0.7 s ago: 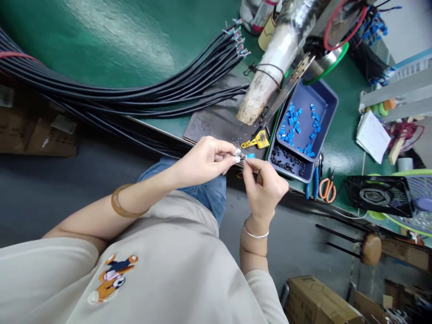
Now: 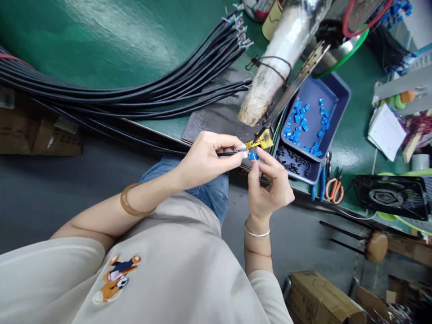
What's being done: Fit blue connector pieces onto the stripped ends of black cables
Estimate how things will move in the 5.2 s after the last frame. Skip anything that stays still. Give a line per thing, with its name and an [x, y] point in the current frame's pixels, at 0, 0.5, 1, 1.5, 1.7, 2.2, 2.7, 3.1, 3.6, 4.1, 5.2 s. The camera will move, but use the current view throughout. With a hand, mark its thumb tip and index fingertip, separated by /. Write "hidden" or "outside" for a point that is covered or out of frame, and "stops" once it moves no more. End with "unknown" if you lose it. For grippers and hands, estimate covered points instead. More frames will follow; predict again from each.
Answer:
black cable with stripped end: [145, 145] [152, 139] [149, 138] [146, 138] [145, 137] [144, 139] [144, 139] [148, 138] [143, 140] [140, 145] [149, 139]
small blue connector: [253, 156] [257, 146] [256, 146] [254, 148] [257, 145] [253, 149] [254, 148] [254, 149] [252, 156] [257, 157] [254, 145]
left hand: [244, 155]/[245, 161] [247, 147]/[249, 152] [246, 146]/[245, 152] [246, 148]/[243, 154] [247, 146]/[245, 153] [245, 149]/[241, 156] [246, 150]/[242, 156] [245, 150]/[245, 155] [242, 163]/[241, 164] [241, 167]/[241, 168] [247, 148]/[242, 155]
right hand: [252, 166]/[255, 163] [255, 156]/[254, 154] [253, 157]/[254, 154] [252, 158]/[252, 155] [253, 155]/[253, 153] [251, 157]/[252, 156] [252, 156]/[253, 154] [251, 157]/[252, 157] [258, 158]/[261, 160] [248, 166]/[247, 166] [255, 159]/[256, 161]

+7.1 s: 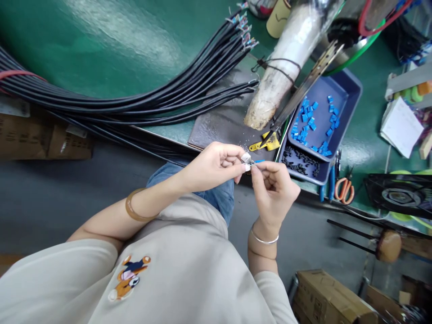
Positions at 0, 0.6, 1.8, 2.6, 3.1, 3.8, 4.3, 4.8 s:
black cable with stripped end: [149, 152] [154, 150] [162, 144] [159, 148] hidden hidden hidden hidden
black cable with stripped end: hidden hidden hidden hidden [168, 121] [131, 152] [141, 149] [151, 151]
small blue connector: [259, 162] [260, 156] [263, 147] [259, 176] hidden hidden hidden hidden
thin silver solder wire: hidden hidden [261, 150] [269, 162] [293, 138] [317, 113] [290, 146] [268, 151]
tiny black plastic clip: hidden hidden hidden hidden hidden [293, 155] [277, 159] [256, 166]
left hand: [250, 169]/[247, 173] [254, 159]/[247, 164] [255, 152]/[250, 156] [248, 181]/[243, 186] [227, 106]/[221, 107] [248, 168]/[235, 163] [250, 168]/[247, 167] [250, 167]/[247, 173]
right hand: [251, 170]/[253, 168] [260, 167]/[264, 166] [261, 158]/[263, 157] [273, 163]/[281, 162] unknown

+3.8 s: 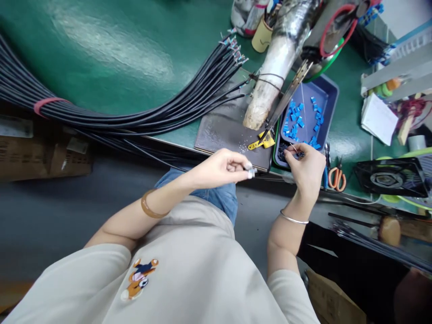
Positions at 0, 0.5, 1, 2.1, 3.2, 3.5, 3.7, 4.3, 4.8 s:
black cable with stripped end: [152, 157] [158, 155] [167, 155] [178, 177] [170, 150] [171, 151] [171, 151] stops
thin silver solder wire: [303, 112] [284, 142] [265, 148] [287, 151] [265, 143] [270, 145] [270, 146] [275, 145] [275, 146]
tiny black plastic clip: [287, 150] [274, 155] [257, 162] [209, 202] [255, 160] [252, 161] [250, 164] [250, 162] [253, 161]
left hand: [251, 162]/[239, 160] [252, 163]/[249, 163] [252, 162]/[249, 169] [217, 220]/[205, 216] [254, 163]/[252, 168] [249, 167]/[249, 166] [244, 168]/[246, 161] [245, 165]/[246, 156] [253, 164]/[251, 164]
right hand: [286, 151]/[286, 152] [291, 156]/[292, 156] [258, 163]/[256, 166] [287, 171]/[286, 170] [261, 159]/[257, 159] [256, 163]/[254, 164] [256, 164]/[256, 165] [263, 163]/[263, 159] [267, 160]/[263, 161]

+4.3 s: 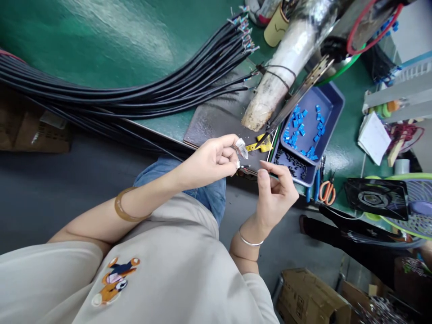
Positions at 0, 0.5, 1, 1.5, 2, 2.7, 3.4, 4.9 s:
black cable with stripped end: [150, 144] [148, 144] [148, 145] [149, 146] [148, 145] [160, 144] [159, 146] [153, 143]
thin silver solder wire: [273, 151] [274, 152] [264, 151] [263, 152] [270, 153] [272, 154] [279, 151] [269, 157]
left hand: [237, 169]/[240, 159] [247, 169]/[244, 168] [245, 171]/[237, 170] [244, 175]/[239, 173] [241, 175]/[235, 173] [245, 175]/[236, 174] [243, 171]/[237, 172] [243, 172]/[233, 172]
right hand: [257, 169]/[258, 164] [263, 167]/[258, 167] [248, 169]/[248, 172] [247, 171]/[248, 176] [247, 172]/[246, 170] [247, 175]/[245, 168] [268, 174]/[268, 172] [251, 179]/[248, 174]

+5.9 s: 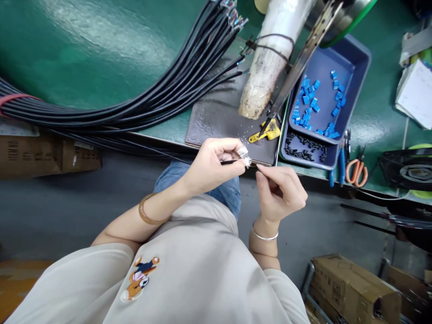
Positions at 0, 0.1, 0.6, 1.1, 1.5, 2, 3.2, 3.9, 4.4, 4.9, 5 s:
black cable with stripped end: [155, 151] [155, 151] [154, 151] [153, 151] [151, 151] [150, 150] [151, 151] [140, 153] [152, 149] [154, 146] [155, 145]
thin silver solder wire: [277, 148] [277, 149] [276, 148] [276, 147] [277, 145] [274, 145] [322, 91] [310, 115] [264, 159] [266, 154] [262, 153]
left hand: [250, 166]/[242, 167] [248, 167]/[241, 167] [246, 167]/[240, 167] [246, 168]/[240, 168] [246, 167]/[239, 167] [245, 171]/[236, 172] [234, 192]/[240, 206] [247, 158]/[239, 160] [252, 160]/[247, 162] [249, 158]/[242, 159] [249, 156]/[244, 158]
right hand: [258, 171]/[259, 166] [254, 170]/[254, 167] [251, 168]/[251, 166] [250, 168]/[250, 170] [259, 166]/[258, 163] [251, 171]/[245, 163] [320, 109]/[326, 114] [332, 124]/[343, 132] [264, 163]/[267, 161] [270, 158]/[272, 159] [264, 159]/[268, 161]

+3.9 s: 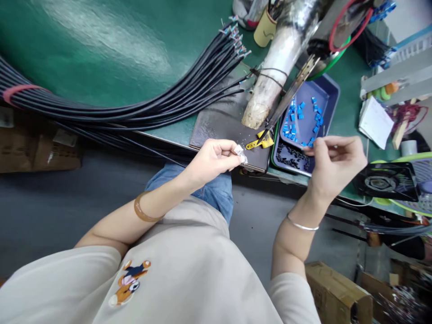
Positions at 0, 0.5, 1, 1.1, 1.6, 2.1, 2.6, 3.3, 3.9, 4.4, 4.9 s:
black cable with stripped end: [152, 151] [164, 148] [167, 146] [168, 145] [173, 141] stops
small blue connector: hidden [257, 157] [261, 154] [258, 153] [255, 149] [258, 144] [257, 144] [261, 143] [255, 150] [255, 152] [258, 147]
thin silver solder wire: [297, 131] [262, 163] [263, 160] [259, 158] [258, 156] [260, 151] [258, 153] [259, 150] [260, 153] [261, 148] [259, 150]
left hand: [247, 162]/[240, 163] [251, 164]/[246, 165] [248, 162]/[243, 163] [248, 161]/[244, 161] [249, 154]/[248, 155] [251, 148]/[253, 148] [250, 148]/[252, 148] [253, 149]/[253, 150] [252, 153]/[250, 153] [251, 156]/[245, 158] [251, 150]/[250, 153]
right hand: [314, 138]/[322, 146] [261, 167]/[264, 164] [266, 163]/[268, 164] [261, 164]/[265, 165] [257, 163]/[259, 165] [259, 158]/[261, 161] [258, 159]/[261, 165] [260, 157]/[262, 161] [260, 159]/[263, 162] [259, 158]/[263, 156] [257, 159]/[260, 157]

